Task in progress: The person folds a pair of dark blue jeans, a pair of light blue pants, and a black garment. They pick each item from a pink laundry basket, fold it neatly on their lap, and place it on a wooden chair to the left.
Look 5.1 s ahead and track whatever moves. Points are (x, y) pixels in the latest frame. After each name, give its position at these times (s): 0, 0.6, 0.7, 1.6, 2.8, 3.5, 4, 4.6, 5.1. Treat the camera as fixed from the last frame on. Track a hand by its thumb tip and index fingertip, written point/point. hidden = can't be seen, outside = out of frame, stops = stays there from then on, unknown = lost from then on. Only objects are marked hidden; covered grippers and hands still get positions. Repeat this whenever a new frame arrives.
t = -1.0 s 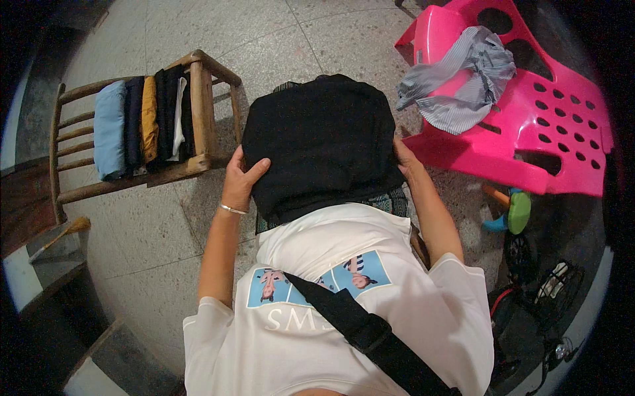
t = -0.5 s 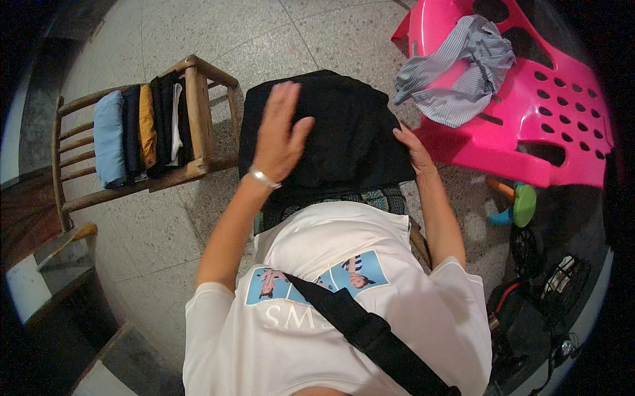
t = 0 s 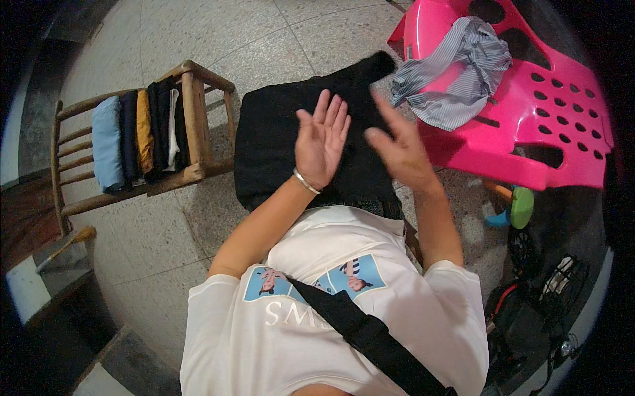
black garment: (313, 139) (297, 139) (294, 140) (292, 142) (245, 61) (301, 138) (310, 140) (309, 158) (304, 135)
left hand: (299, 109)/(327, 92) (289, 118)/(333, 102) (291, 118)/(337, 102) (354, 205)/(367, 166) (195, 74)/(208, 31) (303, 223)/(304, 180) (252, 206)/(288, 189) (267, 206)/(275, 183) (254, 136)/(257, 135)
right hand: (371, 130)/(372, 91) (324, 119)/(355, 75) (339, 120)/(350, 77) (351, 131)/(322, 113) (328, 22)/(321, 6) (343, 218)/(321, 179) (383, 164)/(352, 156) (373, 186)/(353, 166) (358, 117)/(360, 107)

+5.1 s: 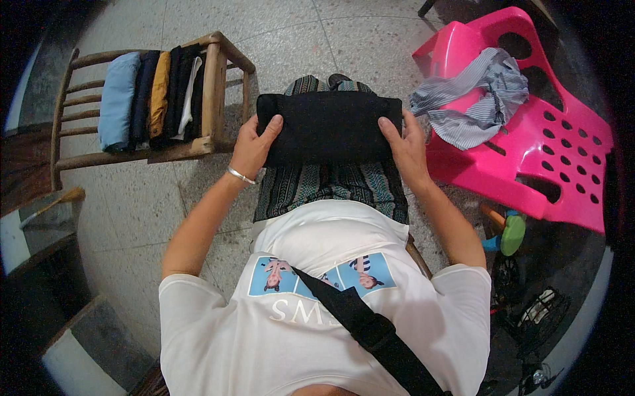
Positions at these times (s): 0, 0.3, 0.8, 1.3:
black garment: (329, 127) (327, 126) (330, 120) (322, 139)
left hand: (280, 118)/(280, 118) (270, 112)/(259, 106) (330, 109)/(319, 76) (339, 128)/(339, 102)
right hand: (385, 119)/(387, 110) (386, 115)/(400, 97) (340, 112)/(350, 80) (357, 118)/(370, 98)

